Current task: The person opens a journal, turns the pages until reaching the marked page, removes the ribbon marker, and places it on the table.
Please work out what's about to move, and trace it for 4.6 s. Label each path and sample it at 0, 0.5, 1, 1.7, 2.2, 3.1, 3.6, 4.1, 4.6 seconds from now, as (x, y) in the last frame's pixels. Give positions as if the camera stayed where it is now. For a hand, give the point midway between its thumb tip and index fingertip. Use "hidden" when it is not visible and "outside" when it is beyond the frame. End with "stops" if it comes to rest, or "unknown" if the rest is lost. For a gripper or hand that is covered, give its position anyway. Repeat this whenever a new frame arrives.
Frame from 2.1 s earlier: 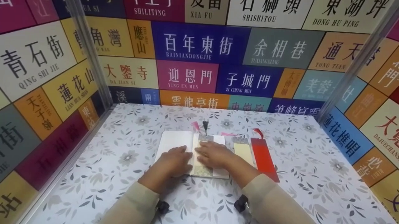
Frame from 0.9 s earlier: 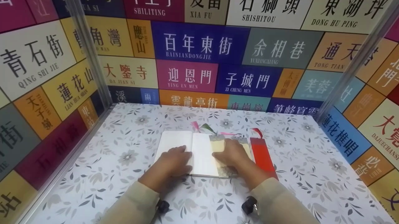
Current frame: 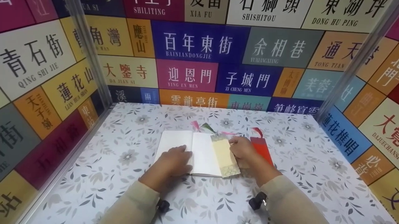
cream bookmark with green tassel: (225, 156) (247, 142) (280, 140) (285, 158) stops
right hand: (234, 142) (257, 131) (291, 132) (296, 149) (289, 142) (245, 142) (228, 147) (217, 165) (219, 168)

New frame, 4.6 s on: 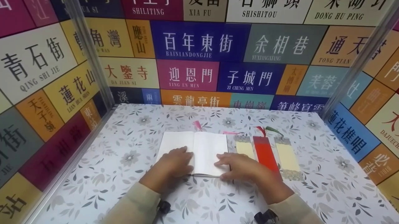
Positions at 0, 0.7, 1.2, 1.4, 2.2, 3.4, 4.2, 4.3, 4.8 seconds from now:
left hand: (197, 156) (200, 156) (202, 159) (201, 159) (200, 147) (194, 136) (194, 147) (194, 148) (193, 157)
right hand: (221, 168) (226, 162) (221, 149) (220, 148) (220, 145) (221, 168) (224, 169) stops

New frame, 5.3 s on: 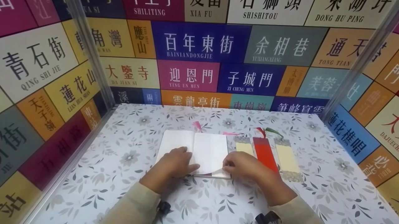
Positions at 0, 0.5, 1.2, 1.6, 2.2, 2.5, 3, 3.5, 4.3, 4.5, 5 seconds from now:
red bookmark with pink tassel: hidden (202, 164) (202, 164) (202, 164) (202, 164) (202, 164) (198, 156) (197, 156) (200, 157) (205, 157) (218, 157)
left hand: (198, 158) (200, 160) (199, 161) (199, 157) (193, 136) (193, 138) (194, 144) (197, 155) stops
right hand: (228, 167) (226, 159) (221, 150) (221, 145) (217, 147) (210, 149) (204, 148) (199, 151) (201, 153) (205, 153) (217, 153)

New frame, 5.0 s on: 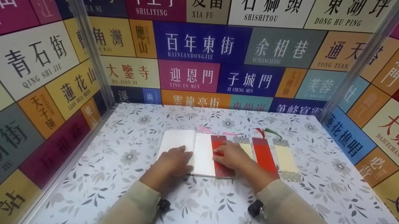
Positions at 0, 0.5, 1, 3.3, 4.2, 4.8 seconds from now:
red bookmark with pink tassel: (221, 156) (224, 154) (229, 152) (304, 161) stops
left hand: (196, 156) (196, 156) (196, 156) (186, 153) (177, 140) (173, 135)
right hand: (217, 152) (231, 143) (240, 139) (303, 141) (231, 162) (224, 171)

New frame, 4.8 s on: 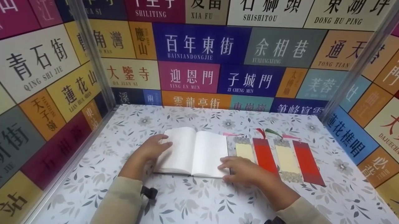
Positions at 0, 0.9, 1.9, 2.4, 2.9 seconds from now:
black-covered journal: (193, 153) (196, 152) (204, 152) (209, 151) hidden
left hand: (173, 136) (179, 127) (204, 134) (206, 143) unknown
right hand: (224, 172) (223, 168) (207, 137) (217, 143) unknown

